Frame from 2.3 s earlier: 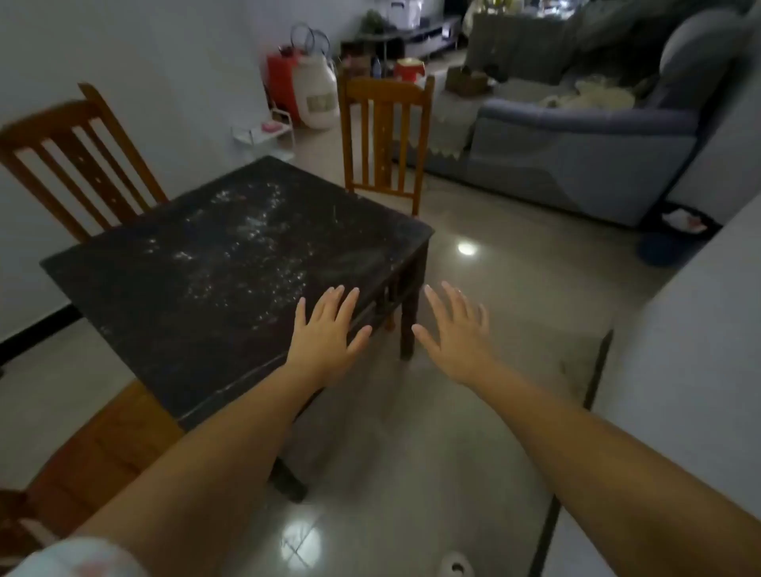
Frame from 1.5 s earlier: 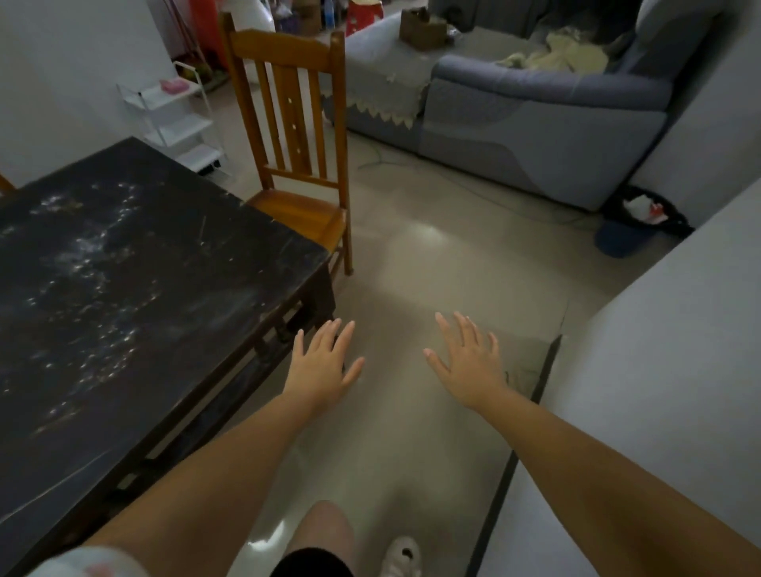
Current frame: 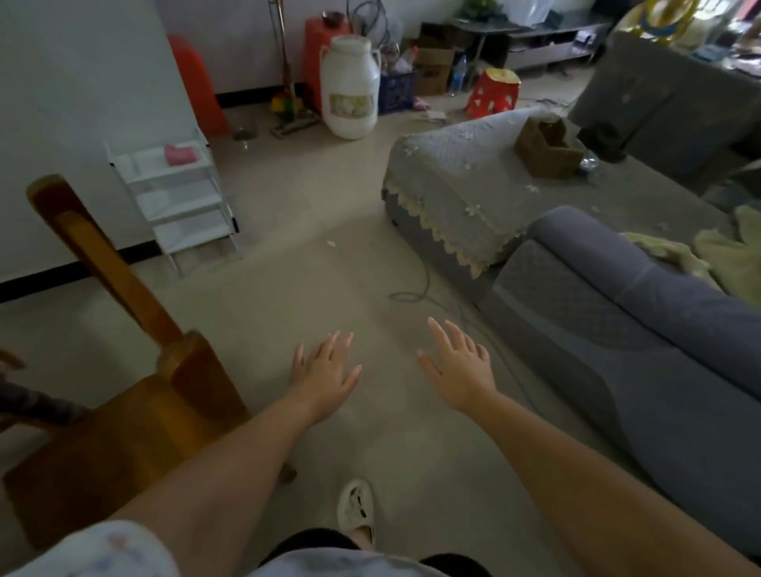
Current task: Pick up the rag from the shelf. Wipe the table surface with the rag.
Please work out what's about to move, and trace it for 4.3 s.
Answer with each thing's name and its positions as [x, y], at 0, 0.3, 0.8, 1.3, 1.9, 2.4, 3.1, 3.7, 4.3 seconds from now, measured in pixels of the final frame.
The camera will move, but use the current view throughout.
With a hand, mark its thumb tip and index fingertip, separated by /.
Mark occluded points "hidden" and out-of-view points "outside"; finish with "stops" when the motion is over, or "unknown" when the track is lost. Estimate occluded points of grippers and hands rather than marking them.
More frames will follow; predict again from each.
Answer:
pink rag: [180, 155] [180, 155] [180, 155] [180, 155] [180, 155] [172, 150] [119, 127] [227, 231] [323, 488]
left hand: [362, 362]/[348, 328] [341, 269]/[327, 250] [240, 200]/[219, 202] [145, 132]/[128, 132] [155, 153]/[146, 151] [156, 163]/[152, 164] [138, 153]/[121, 178] [286, 251]/[290, 284] [406, 447]/[404, 551]
right hand: [420, 350]/[433, 316] [391, 255]/[398, 232] [282, 186]/[278, 172] [193, 132]/[192, 122] [173, 158]/[164, 145] [176, 155]/[167, 152] [126, 132]/[121, 141] [231, 231]/[227, 250] [333, 490]/[327, 517]

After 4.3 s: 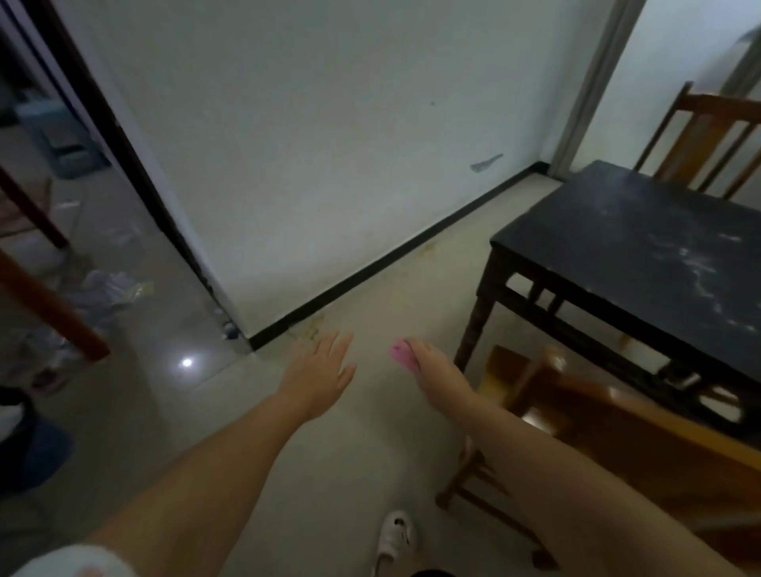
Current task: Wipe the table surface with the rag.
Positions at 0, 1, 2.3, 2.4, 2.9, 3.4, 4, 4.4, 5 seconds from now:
pink rag: [405, 355] [466, 159] [691, 269] [723, 294] [672, 271] [726, 292] [709, 284] outside outside
left hand: [354, 364]/[347, 329] [429, 146]/[434, 137] [672, 233]/[697, 243] [695, 249]/[720, 258] [724, 268]/[746, 280] [723, 269]/[738, 283] [722, 267]/[740, 282] stops
right hand: [399, 352]/[397, 349] [459, 158]/[461, 166] [713, 267]/[724, 276] [744, 292]/[760, 302] [666, 277]/[696, 272] [712, 295]/[727, 291] [706, 286]/[711, 282] outside [753, 312]/outside

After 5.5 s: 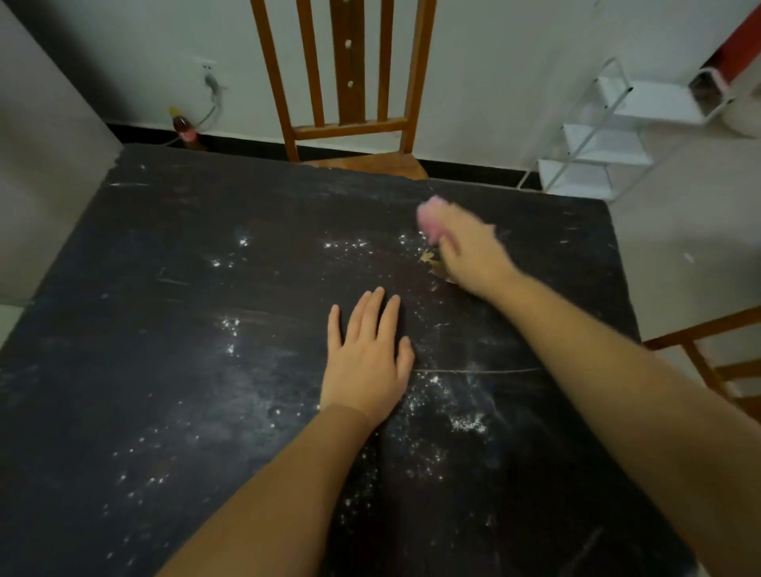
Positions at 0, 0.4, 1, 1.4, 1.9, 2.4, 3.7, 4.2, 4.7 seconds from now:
pink rag: [433, 220] [432, 196] [363, 176] [290, 338] [227, 228] [244, 162] [86, 191] [23, 282] [71, 307]
left hand: [406, 335]/[395, 296] [254, 316]/[250, 279] [252, 314]/[251, 278] [239, 316]/[240, 271] [128, 295]/[139, 265] [122, 294]/[135, 263] outside/[45, 306] outside/[29, 330] [38, 357]/[20, 335]
right hand: [443, 233]/[424, 216] [447, 204]/[423, 186] [382, 187]/[351, 166] [307, 363]/[255, 355] [235, 244]/[226, 256] [253, 167]/[234, 165] [107, 208]/[89, 214] [49, 286]/[18, 291] [57, 305]/[36, 301]

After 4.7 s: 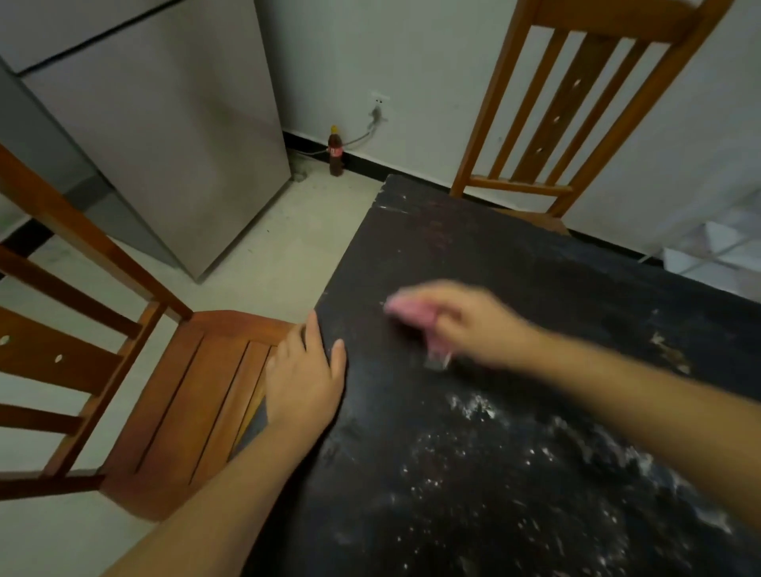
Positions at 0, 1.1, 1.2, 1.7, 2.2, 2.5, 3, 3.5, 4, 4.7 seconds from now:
pink rag: [421, 319] [527, 536] [560, 371] [549, 570] [568, 487] [640, 351] [673, 470] outside [703, 567] outside
left hand: [334, 342]/[311, 318] [440, 390]/[421, 357] [464, 405]/[442, 367] [473, 403]/[449, 354] [470, 405]/[447, 356] [470, 401]/[450, 355] [519, 412]/[487, 369] [607, 449]/[579, 398] stops
right hand: [415, 315]/[390, 306] [527, 544]/[485, 479] [564, 376]/[534, 345] outside/[507, 551] [579, 505]/[542, 475] [662, 365]/[632, 338] [683, 470]/[650, 437] outside/[640, 572] outside/[673, 558] outside/[665, 570]

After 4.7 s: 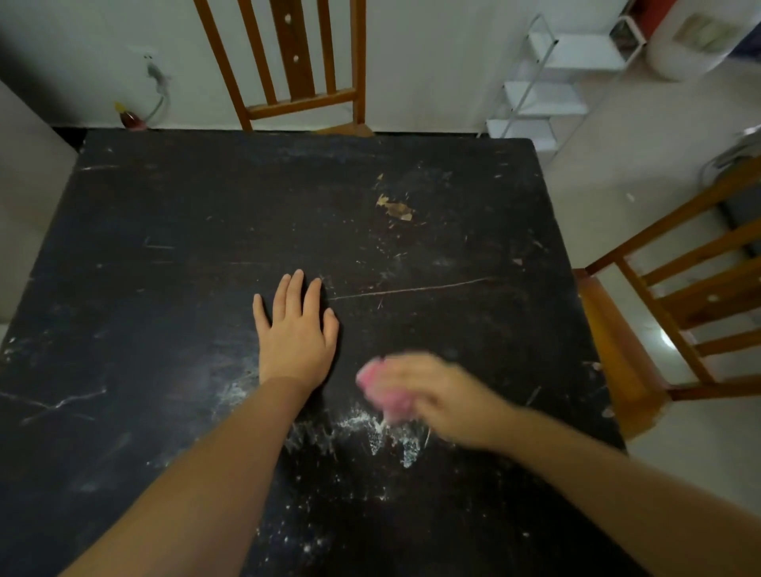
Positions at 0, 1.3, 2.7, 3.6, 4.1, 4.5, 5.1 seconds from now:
pink rag: [386, 388] [548, 267] [550, 408] [637, 498] outside outside [516, 476]
left hand: [327, 307]/[312, 276] [435, 304]/[422, 273] [450, 322]/[439, 291] outside/[348, 522] outside/[353, 515] outside/[354, 518] outside/[239, 538]
right hand: [404, 391]/[366, 380] [551, 267]/[539, 240] [551, 436]/[530, 408] [620, 493]/[603, 463] outside outside [509, 484]/[500, 457]

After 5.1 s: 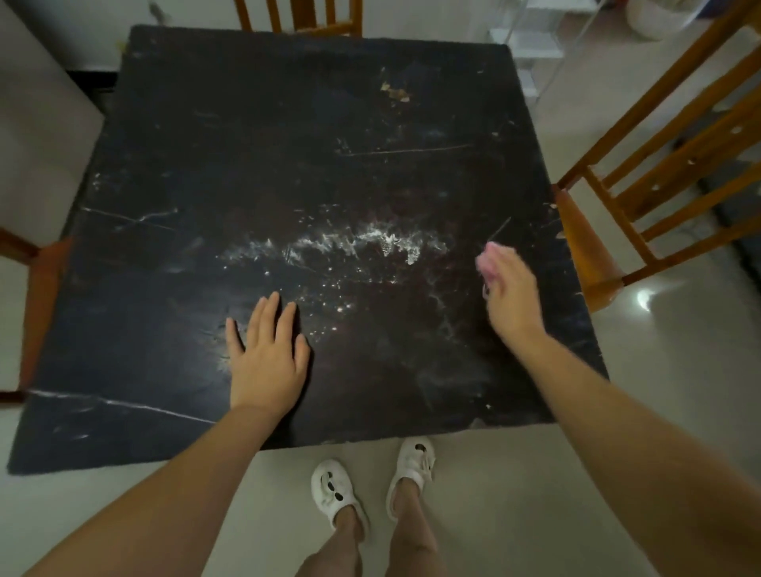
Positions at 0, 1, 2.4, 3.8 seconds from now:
pink rag: [490, 264] [408, 197] [245, 224] [163, 321]
left hand: [302, 336]/[289, 309] [300, 332]/[281, 304] [175, 341]/[155, 324] [146, 346]/[116, 322]
right hand: [485, 268]/[479, 256] [415, 199]/[397, 194] [258, 228]/[241, 235] [186, 317]/[154, 328]

